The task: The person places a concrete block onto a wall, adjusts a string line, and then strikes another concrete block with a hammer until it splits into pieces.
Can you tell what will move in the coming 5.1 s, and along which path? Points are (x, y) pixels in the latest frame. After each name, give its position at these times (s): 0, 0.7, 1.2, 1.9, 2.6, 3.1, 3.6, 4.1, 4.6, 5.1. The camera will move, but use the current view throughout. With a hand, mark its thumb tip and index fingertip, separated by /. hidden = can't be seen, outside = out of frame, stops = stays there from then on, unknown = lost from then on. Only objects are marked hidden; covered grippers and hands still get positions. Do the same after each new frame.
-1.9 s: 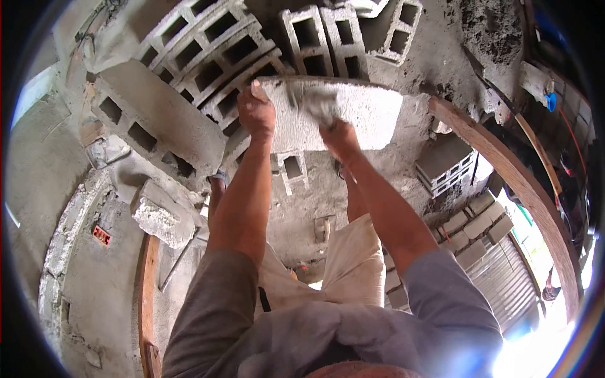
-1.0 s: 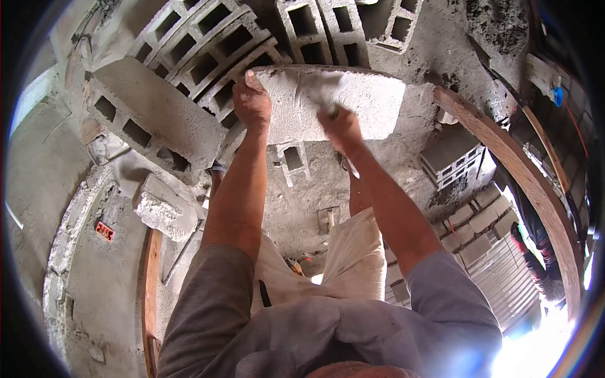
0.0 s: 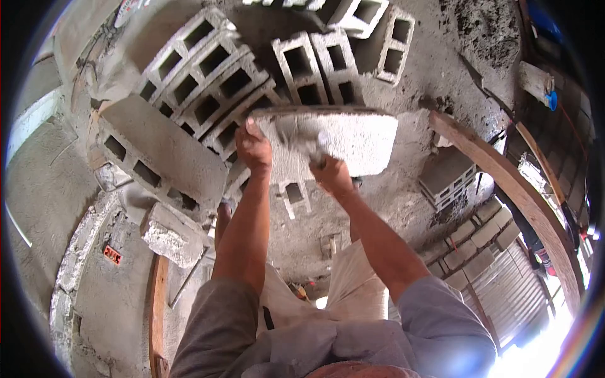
claw hammer with wrapped handle: (320, 159) (317, 190) (319, 194) (357, 214) (360, 179) (308, 154) (290, 139) (291, 149) (304, 157) (304, 151)
large hollow concrete block: (324, 144) (324, 148) (321, 150) (333, 141) (324, 130) (315, 137) (309, 141) (303, 144) stops
left hand: (251, 117)/(252, 123) (250, 119)/(248, 123) (256, 151)/(263, 143) (249, 139)/(259, 148) (246, 139)/(261, 134) (249, 156)/(265, 151) (257, 161)/(266, 158) (251, 157)/(262, 157) (246, 153)/(259, 152) (254, 158)/(266, 157)
right hand: (311, 162)/(318, 161) (317, 188)/(321, 187) (315, 200)/(320, 196) (362, 209)/(350, 213) (356, 173)/(357, 180) (303, 159)/(330, 156) (284, 145)/(311, 138) (285, 162)/(304, 157) (300, 171)/(325, 169) (292, 143)/(307, 160)

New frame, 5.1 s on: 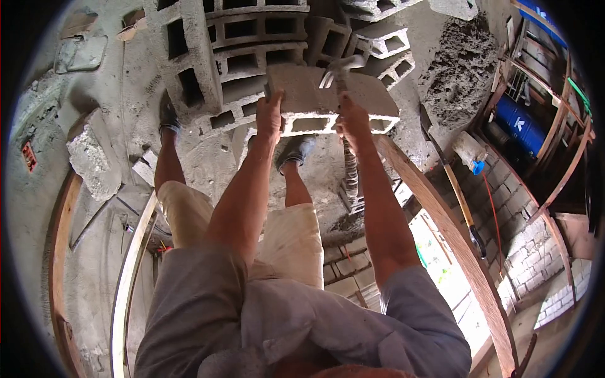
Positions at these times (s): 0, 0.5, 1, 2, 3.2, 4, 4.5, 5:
claw hammer with wrapped handle: (344, 102) (358, 101) (370, 112) (342, 136) (377, 138) (347, 138) (299, 131) (304, 133)
large hollow concrete block: (329, 99) (327, 108) (327, 107) (326, 99) (319, 97) (316, 100) (312, 104) (312, 105)
left hand: (280, 89)/(283, 95) (292, 101)/(274, 104) (293, 101)/(273, 88) (302, 79)/(289, 70) (290, 64)/(273, 50) (280, 80)/(272, 70) (276, 90)/(267, 76) (273, 89)/(266, 74)
right hand: (342, 92)/(337, 110) (359, 91)/(352, 105) (377, 117)/(357, 122) (338, 137)/(324, 146) (392, 130)/(381, 127) (338, 135)/(335, 138) (294, 136)/(299, 134) (298, 135)/(302, 134)

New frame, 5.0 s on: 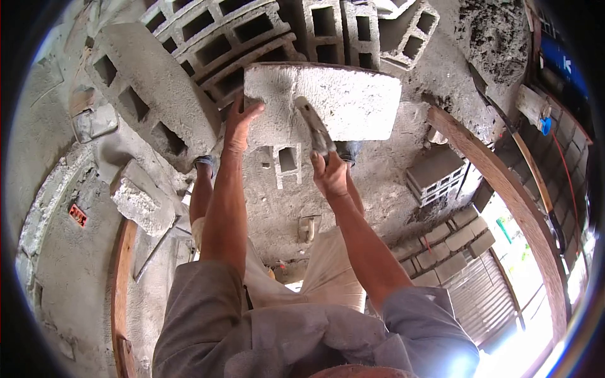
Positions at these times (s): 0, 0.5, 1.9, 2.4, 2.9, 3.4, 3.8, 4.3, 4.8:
claw hammer with wrapped handle: (320, 141) (391, 120) (364, 140) (306, 145) (309, 144) (303, 115) (369, 103) (368, 120) (368, 120)
large hollow concrete block: (321, 103) (321, 105) (321, 99) (321, 99) (322, 99) (326, 97) (344, 94) stops
short broken concrete block piece: hidden hidden hidden hidden hidden hidden (257, 122) (295, 197) (403, 304)
left hand: (262, 103)/(254, 88) (265, 108)/(255, 88) (263, 93)/(245, 81) (260, 92)/(236, 90) (262, 89)/(244, 83) (258, 85)/(243, 80) (239, 109)/(234, 103) (249, 182)/(281, 164) (391, 288)/(399, 276)
right hand: (312, 146)/(320, 142) (370, 118)/(376, 131) (353, 141)/(356, 147) (304, 151)/(307, 153) (306, 146)/(311, 145) (305, 128)/(312, 134) (361, 113)/(369, 114) (353, 226)/(360, 192) (396, 344)/(407, 311)

